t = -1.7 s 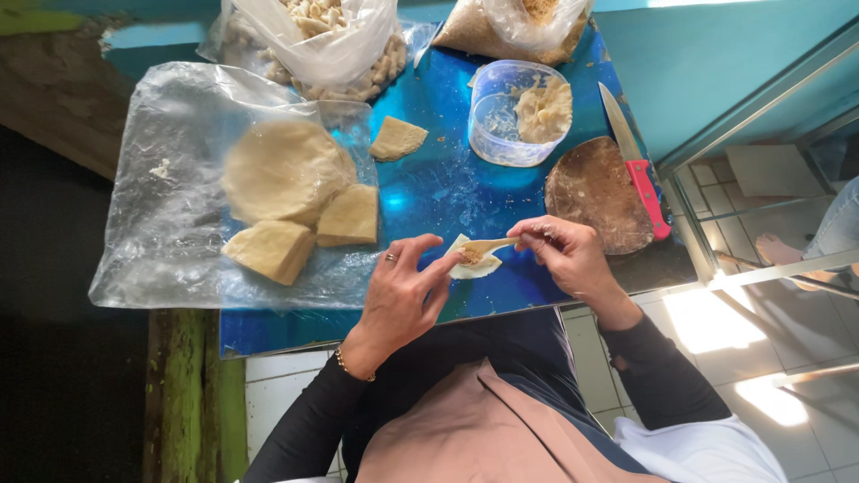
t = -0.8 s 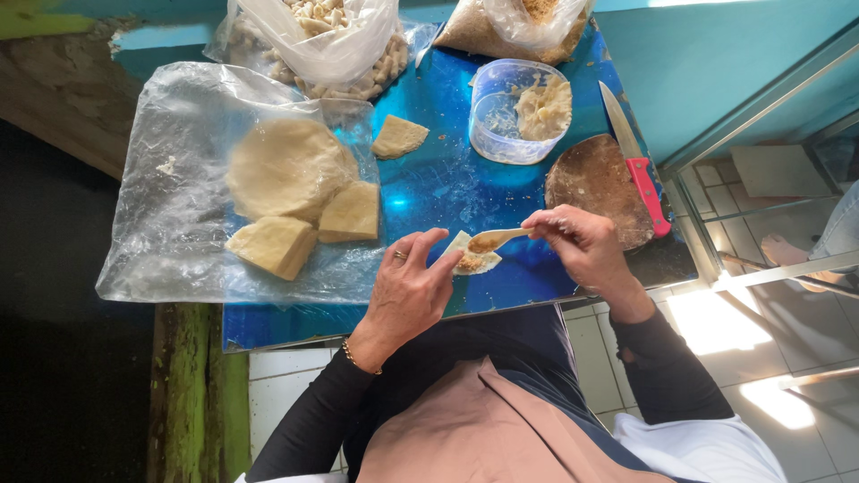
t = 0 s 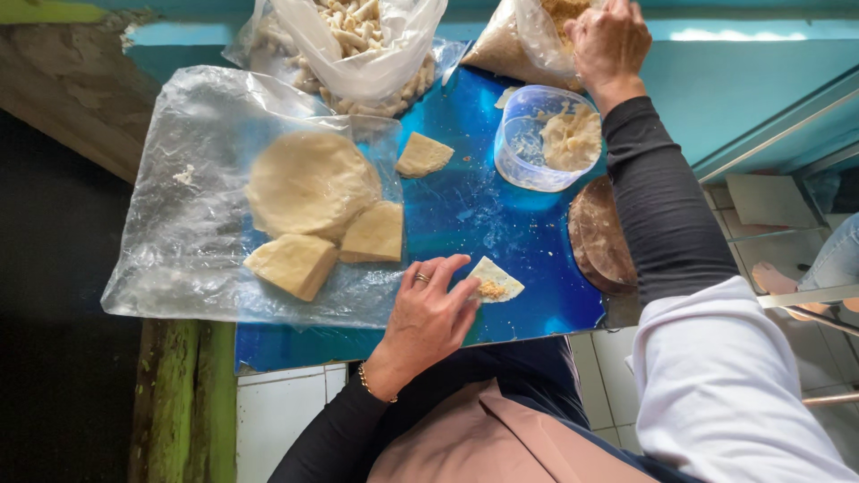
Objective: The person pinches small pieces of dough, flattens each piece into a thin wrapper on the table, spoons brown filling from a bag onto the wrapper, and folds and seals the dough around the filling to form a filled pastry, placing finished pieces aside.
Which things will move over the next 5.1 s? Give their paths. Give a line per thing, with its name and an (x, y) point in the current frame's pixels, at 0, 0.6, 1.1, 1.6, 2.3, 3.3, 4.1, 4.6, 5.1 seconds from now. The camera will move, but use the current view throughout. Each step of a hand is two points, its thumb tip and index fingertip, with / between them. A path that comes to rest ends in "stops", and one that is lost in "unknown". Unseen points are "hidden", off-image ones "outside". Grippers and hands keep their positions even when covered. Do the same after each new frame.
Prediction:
thin triangular dough wrapper: (493, 283) (481, 274) (483, 271) (480, 263) (479, 258) (481, 252) (478, 250) (481, 230) hidden
left hand: (472, 302)/(473, 282) (456, 283)/(449, 282) (471, 286)/(468, 281) (472, 281)/(472, 277) (469, 257)/(462, 252) (480, 258)/(474, 259) (477, 255)/(476, 245) (451, 221)/(464, 202) (454, 231)/(468, 218)
right hand: (572, 15)/(594, 10) (507, 280)/(512, 272) (500, 279)/(500, 263) (485, 291)/(484, 273) (483, 287)/(485, 272) (488, 256)/(491, 245) (488, 258)/(491, 249) (485, 247)/(485, 223) unknown

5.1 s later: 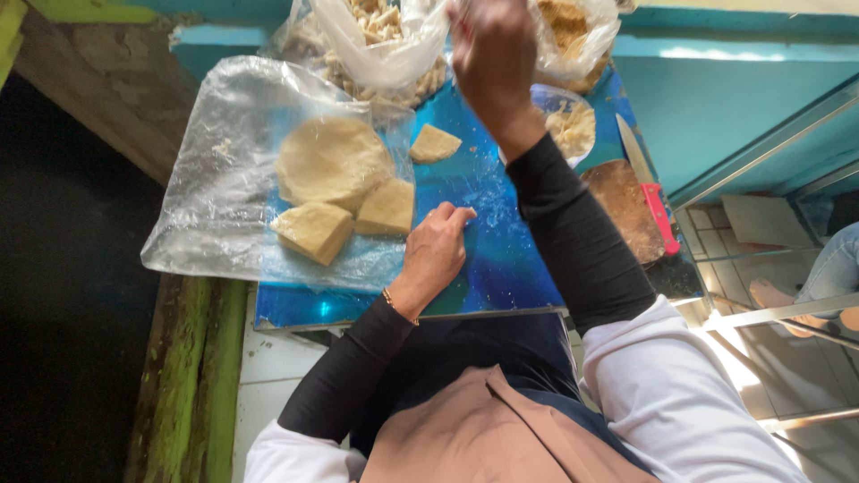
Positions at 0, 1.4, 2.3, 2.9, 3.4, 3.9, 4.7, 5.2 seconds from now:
thin torn triangular dough wrapper: hidden (500, 148) (492, 248) (497, 255) stops
left hand: (458, 227)/(471, 216) (430, 187)/(434, 169) (469, 262)/(465, 262) (457, 270)/(462, 264) (462, 282)/(470, 274) (464, 281)/(472, 273) (460, 285)/(469, 276) (462, 288)/(469, 281)

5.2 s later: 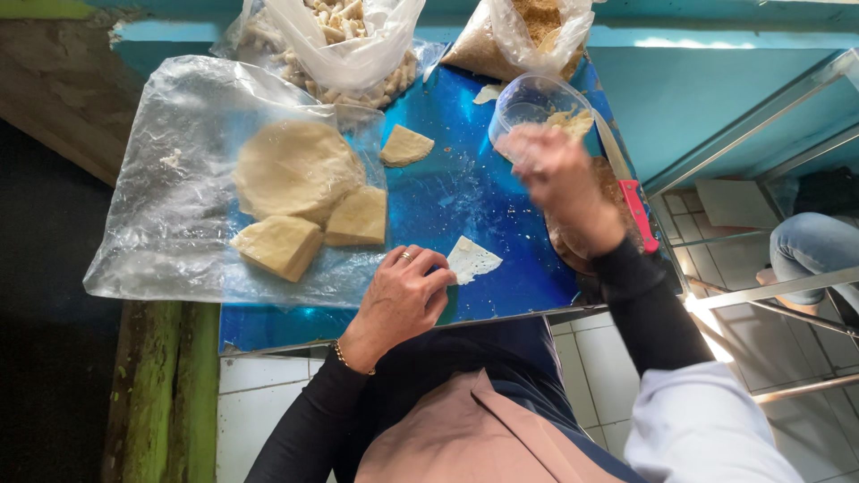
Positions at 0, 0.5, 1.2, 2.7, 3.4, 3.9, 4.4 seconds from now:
small cream plastic spoon: hidden hidden (551, 36) (555, 48) (478, 250) (479, 248) (502, 226)
left hand: (441, 291)/(448, 284) (441, 312)/(448, 300) (439, 313)/(446, 303) (436, 304)/(442, 293) (436, 282)/(462, 255) (436, 289)/(458, 264) (439, 287)/(451, 264)
right hand: (525, 163)/(505, 146) (547, 32)/(542, 33) (586, 23)/(574, 23) (600, 53)/(588, 48) (514, 241)/(500, 237) (518, 238)/(502, 232) (546, 211)/(534, 207)

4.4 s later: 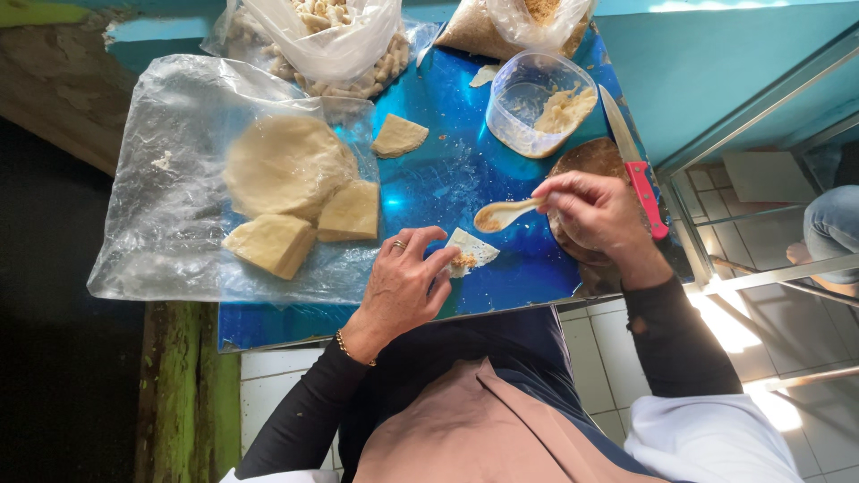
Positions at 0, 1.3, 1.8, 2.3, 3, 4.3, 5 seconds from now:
thin torn triangular dough wrapper: (468, 252) (464, 251) (463, 251) (464, 247) (463, 237) (462, 233) (460, 230)
left hand: (442, 277)/(453, 253) (438, 264)/(433, 262) (442, 261)/(437, 260) (458, 272)/(457, 262) (456, 243)/(455, 243) (457, 243)/(450, 240) (457, 235)/(450, 230)
right hand: (553, 194)/(540, 191) (492, 247)/(495, 243) (490, 247)/(492, 235) (477, 272)/(475, 248) (467, 247)/(470, 238) (467, 235)/(466, 229) (468, 239)/(466, 229)

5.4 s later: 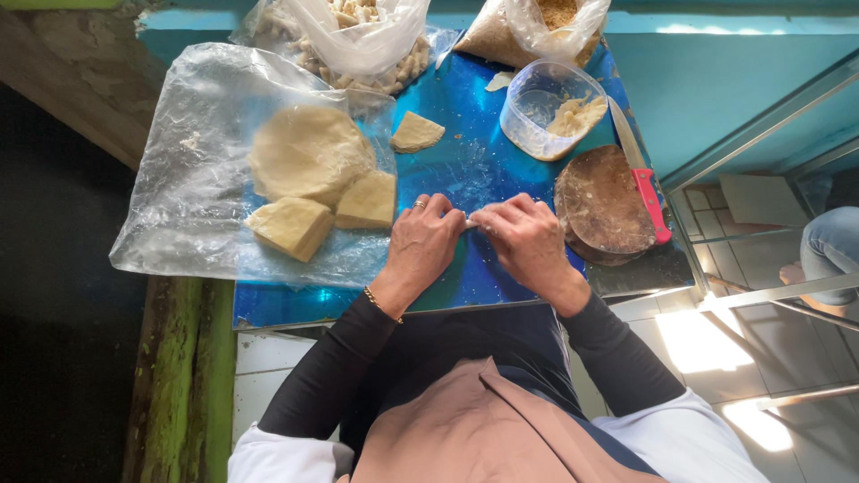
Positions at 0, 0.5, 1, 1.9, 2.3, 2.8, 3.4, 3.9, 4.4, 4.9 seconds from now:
thin triangular dough wrapper: hidden hidden hidden (414, 130) (411, 133) (425, 113) (480, 228) (491, 236) stops
left hand: (462, 226)/(456, 225) (461, 209)/(460, 212) (465, 213)/(462, 220) (416, 176)/(411, 145) (412, 179)/(408, 164) (413, 177)/(412, 157) (420, 180)/(430, 168) (454, 272)/(467, 256) stops
right hand: (485, 230)/(475, 217) (468, 218)/(468, 202) outside (419, 131)/(420, 127) (415, 136)/(417, 130) (435, 91)/(435, 93) (489, 242)/(489, 236) (564, 179)/(573, 140) (588, 135)/(585, 121) (513, 232)/(483, 218)

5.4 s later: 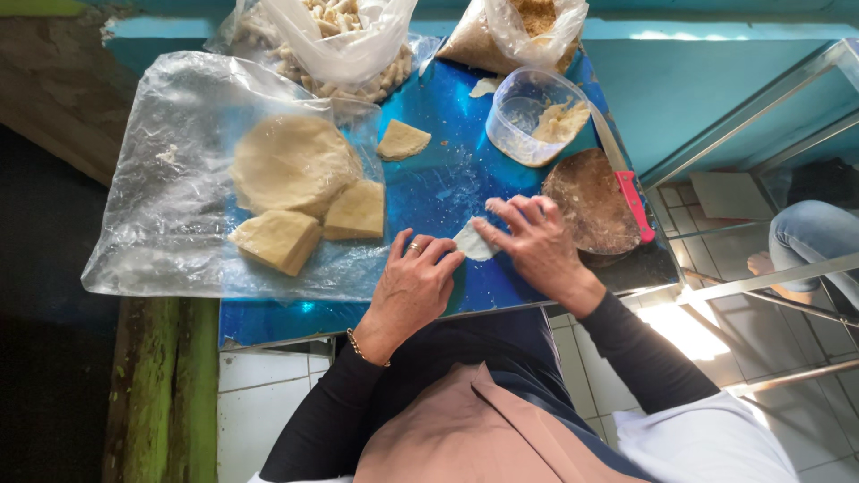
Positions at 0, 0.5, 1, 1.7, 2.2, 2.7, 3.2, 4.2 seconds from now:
small cream plastic spoon: hidden hidden hidden (546, 46) (557, 41) (553, 45) (541, 110) (485, 241)
left hand: (448, 275)/(459, 258) (448, 278)/(461, 259) (453, 296)/(465, 272) (450, 314)/(462, 288) (443, 304)/(457, 281) (443, 305)/(457, 282) (440, 304)/(455, 281) (441, 268)/(465, 245)
right hand: (506, 238)/(476, 222) (539, 155)/(544, 146) (561, 17)/(566, 18) (570, 32)/(568, 40) (582, 34)/(577, 38) (581, 36)/(577, 40) (579, 103)/(568, 106) (519, 246)/(508, 231)

